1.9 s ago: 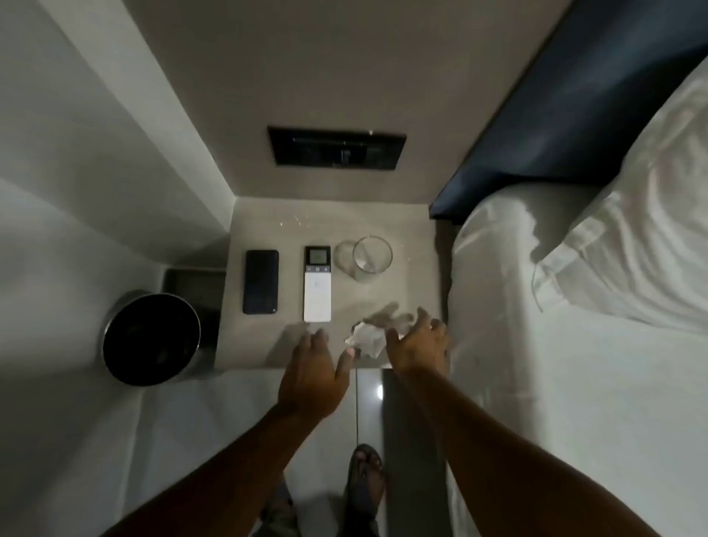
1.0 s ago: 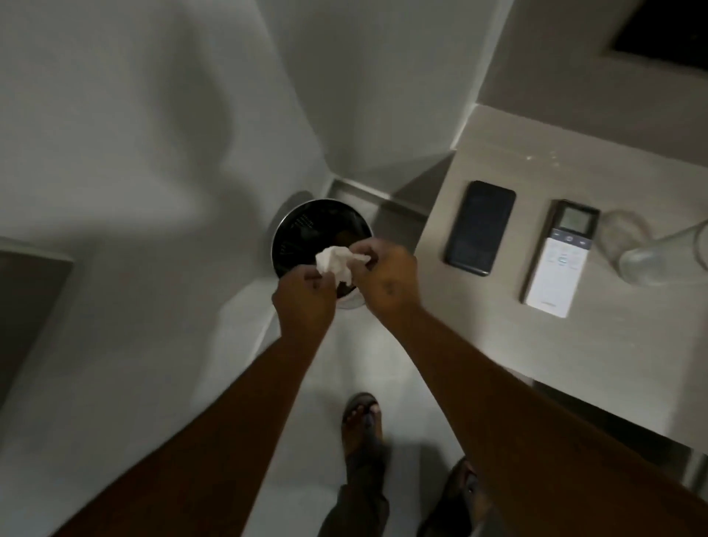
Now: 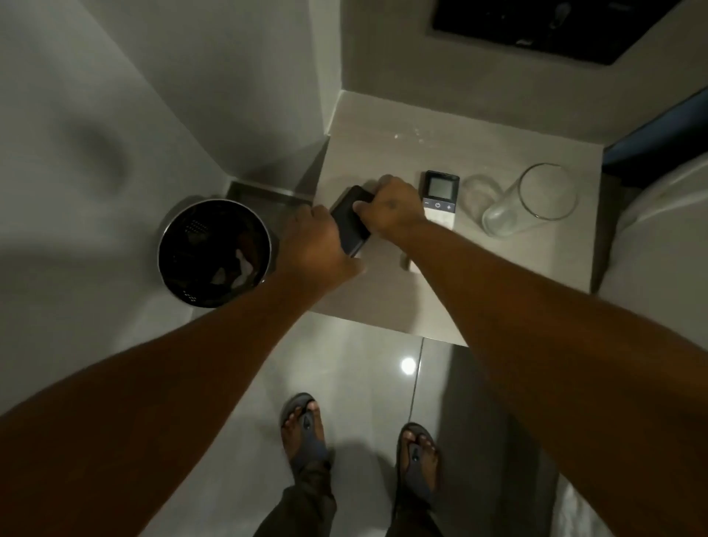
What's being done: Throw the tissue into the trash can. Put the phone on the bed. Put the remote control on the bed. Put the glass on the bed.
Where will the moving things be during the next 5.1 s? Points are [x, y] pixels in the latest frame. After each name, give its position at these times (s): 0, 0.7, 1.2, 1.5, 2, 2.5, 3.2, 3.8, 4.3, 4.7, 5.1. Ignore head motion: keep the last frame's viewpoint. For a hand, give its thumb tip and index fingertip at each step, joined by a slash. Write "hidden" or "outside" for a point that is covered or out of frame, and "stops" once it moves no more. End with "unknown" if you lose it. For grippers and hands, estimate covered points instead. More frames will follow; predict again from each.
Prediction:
black phone: [351, 219] outside outside stops
white remote control with display: [436, 217] [436, 217] [436, 217] [439, 221] [415, 240] outside outside stops
clear drinking glass: [531, 200] [531, 200] [531, 200] [531, 200] [531, 200] [531, 200] [531, 200] [537, 190] outside outside outside
left hand: [363, 266]/[327, 221] outside [466, 313]/[427, 265] [471, 270]/[418, 240] [437, 289]/[399, 253] outside [602, 379]/[586, 317] [534, 229]/[520, 171] outside outside outside
right hand: [362, 204]/[377, 197] outside [565, 270]/[561, 260] [465, 225]/[460, 227] [443, 254]/[435, 252] outside outside [502, 211]/[523, 203] outside outside outside

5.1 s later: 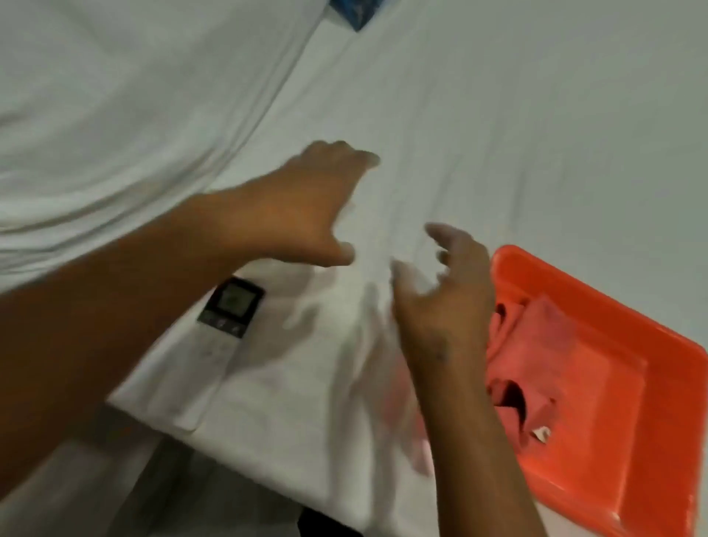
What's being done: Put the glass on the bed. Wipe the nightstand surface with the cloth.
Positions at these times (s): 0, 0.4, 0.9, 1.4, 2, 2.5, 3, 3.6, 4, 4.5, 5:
coral-red cleaning cloth: [525, 371] [504, 386] [471, 337] [81, 496] [74, 466] outside outside outside outside outside outside
left hand: [353, 257]/[368, 166] [525, 338]/[544, 315] [450, 311]/[462, 280] [19, 506]/[16, 476] outside outside outside outside outside outside outside
right hand: [398, 268]/[431, 229] [502, 385]/[530, 401] [453, 389]/[458, 346] [97, 527]/[83, 520] [63, 474]/[52, 428] outside outside outside [2, 432]/outside [13, 433]/outside outside

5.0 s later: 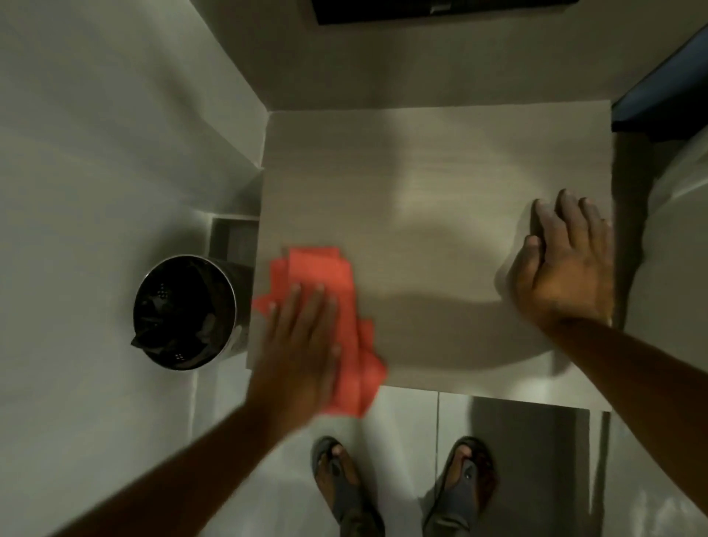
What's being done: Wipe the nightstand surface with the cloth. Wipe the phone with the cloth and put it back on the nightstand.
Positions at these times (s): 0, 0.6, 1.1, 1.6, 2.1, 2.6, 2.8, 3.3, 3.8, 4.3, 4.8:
black phone: outside outside outside outside outside outside outside outside [594, 318] [323, 274] [325, 313]
coral-red cleaning cloth: [321, 330] [283, 285] [367, 203] [354, 279] [311, 323] [416, 260] [425, 265] [410, 256] [410, 256] [425, 269] [347, 300]
left hand: [334, 339]/[328, 297] [293, 284]/[273, 251] [373, 209]/[356, 173] [375, 283]/[371, 239] [339, 315]/[317, 274] [446, 279]/[432, 228] [476, 281]/[454, 223] outside [609, 276]/[688, 313] [287, 269]/[333, 266] [332, 305]/[359, 284]
right hand: [535, 237]/[550, 202] [536, 239]/[554, 203] [536, 238]/[554, 202] [539, 240]/[556, 202] [536, 237]/[553, 201] [533, 241]/[549, 204] [549, 251]/[554, 209] outside [704, 260]/[697, 270] [402, 263]/[417, 233] [328, 301]/[333, 259]

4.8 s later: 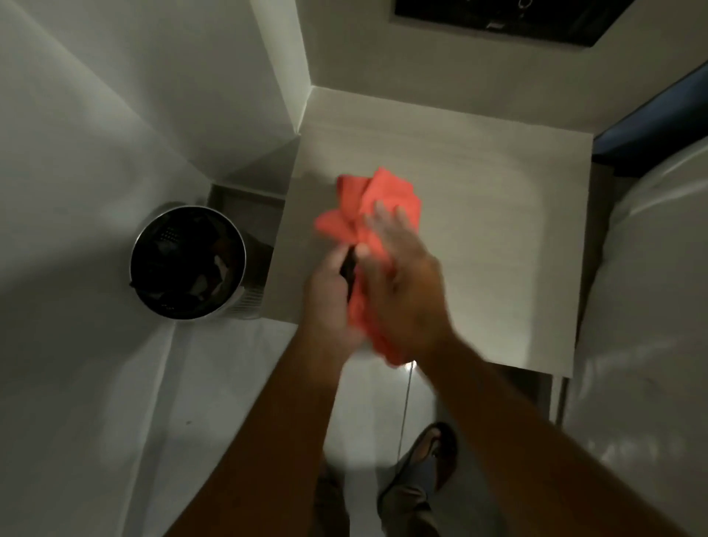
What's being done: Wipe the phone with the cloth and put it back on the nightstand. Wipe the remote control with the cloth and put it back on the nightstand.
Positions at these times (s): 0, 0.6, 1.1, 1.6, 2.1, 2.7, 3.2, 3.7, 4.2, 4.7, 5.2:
black phone: [350, 266] [352, 209] [338, 189] [336, 193] [334, 196] stops
white remote control with display: outside outside outside outside outside [611, 366] [396, 260] [426, 335] [428, 241] [419, 226] [436, 221]
coral-red cleaning cloth: [374, 255] [454, 285] [461, 282] [462, 277] [462, 269] [462, 269] [459, 280] [443, 293] [429, 337] [494, 309] [510, 312]
left hand: [362, 255]/[389, 239] [353, 198]/[358, 204] [357, 224]/[317, 190] [367, 223]/[311, 206] outside [639, 380]/[618, 351] [374, 246]/[409, 257] [405, 298]/[436, 308] [411, 259]/[433, 276] [438, 241]/[403, 241] [523, 258]/[468, 218]
right hand: [367, 245]/[372, 213] [452, 272]/[452, 240] [451, 252]/[458, 242] [495, 248]/[497, 229] outside [664, 303]/[659, 301] [462, 252]/[474, 231] [429, 269]/[425, 243] [427, 299]/[420, 271] [497, 269]/[504, 255] [664, 281]/[676, 243]

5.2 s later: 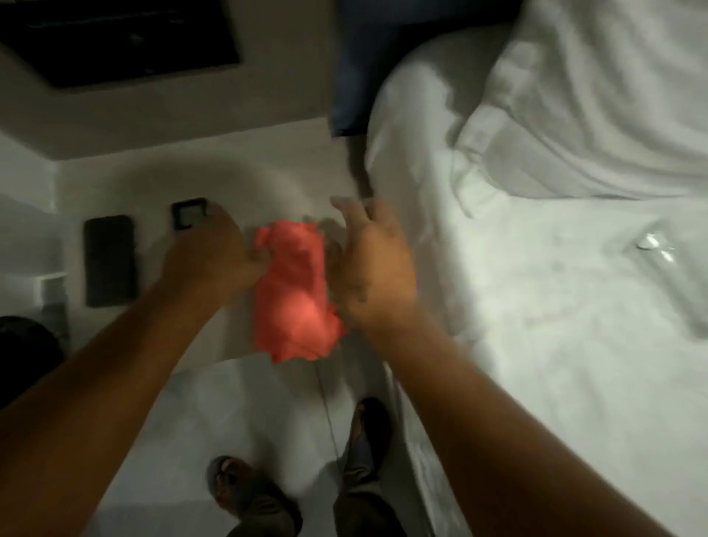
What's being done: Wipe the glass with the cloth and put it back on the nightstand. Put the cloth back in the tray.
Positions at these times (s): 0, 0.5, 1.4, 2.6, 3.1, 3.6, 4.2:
clear drinking glass: [677, 271] [695, 275] [209, 282] [271, 249] [256, 204] [248, 203] hidden
coral-red cleaning cloth: [297, 290] [297, 290] [288, 285] hidden hidden [367, 307] outside
left hand: [272, 246]/[220, 231] outside/[691, 243] [149, 241]/[181, 238] [292, 231]/[278, 225] [283, 225]/[252, 187] [305, 272]/[272, 254] outside
right hand: [330, 232]/[335, 198] [691, 326]/outside [264, 280]/[282, 246] unknown

